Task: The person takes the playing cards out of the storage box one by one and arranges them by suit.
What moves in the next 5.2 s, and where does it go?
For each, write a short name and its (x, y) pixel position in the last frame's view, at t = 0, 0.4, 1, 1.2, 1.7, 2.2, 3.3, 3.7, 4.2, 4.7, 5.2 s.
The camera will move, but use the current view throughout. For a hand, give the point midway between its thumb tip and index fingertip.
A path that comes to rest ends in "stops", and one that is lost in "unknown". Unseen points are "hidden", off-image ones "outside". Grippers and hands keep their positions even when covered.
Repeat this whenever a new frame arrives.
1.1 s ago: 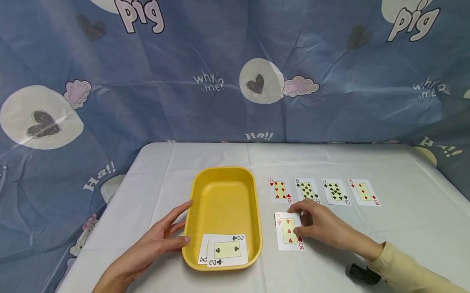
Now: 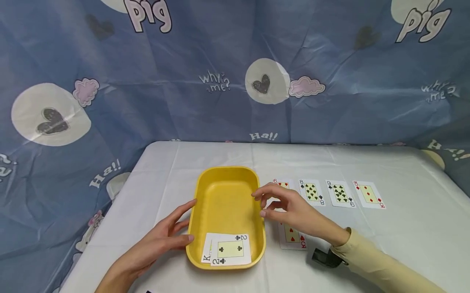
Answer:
two of clubs card: (230, 249) (230, 249) (230, 250) (228, 251) (222, 245) (217, 216) (235, 184) (277, 193) (314, 215) (327, 230) (326, 227)
right hand: (251, 206) (223, 221) (215, 236) (216, 239) (210, 243) (209, 208) (238, 172) (277, 180) (313, 204) (321, 218) (305, 200)

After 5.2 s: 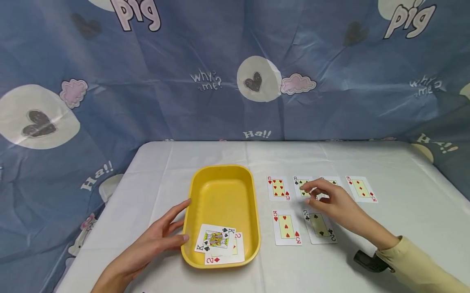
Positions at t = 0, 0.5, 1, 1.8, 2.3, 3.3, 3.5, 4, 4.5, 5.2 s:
king of spades card: (215, 239) (215, 239) (215, 239) (214, 243) (213, 213) (218, 184) (230, 182) (270, 191) (292, 208) (301, 214)
right hand: (298, 197) (244, 210) (209, 227) (205, 241) (204, 203) (218, 172) (230, 170) (270, 179) (290, 198) (297, 203)

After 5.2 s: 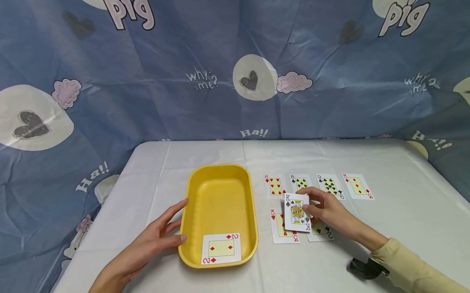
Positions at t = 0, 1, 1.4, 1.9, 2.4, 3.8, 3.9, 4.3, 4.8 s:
two of clubs card: (317, 225) (335, 221) (341, 219) (346, 220) stops
king of spades card: (297, 212) (315, 222) stops
two of diamonds card: (221, 248) (221, 248) (221, 248) (221, 248) (221, 248) (221, 248) (220, 249) (215, 239) (209, 191)
right hand: (294, 201) (308, 210) (325, 210) (334, 224) (301, 200) (207, 244) (208, 245) (206, 233) (206, 182)

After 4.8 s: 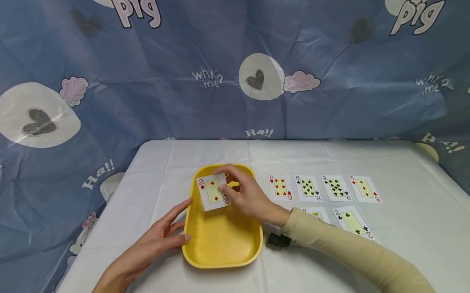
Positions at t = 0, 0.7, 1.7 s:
two of diamonds card: (214, 191) (297, 183) (384, 223)
right hand: (211, 182) (295, 170) (375, 211)

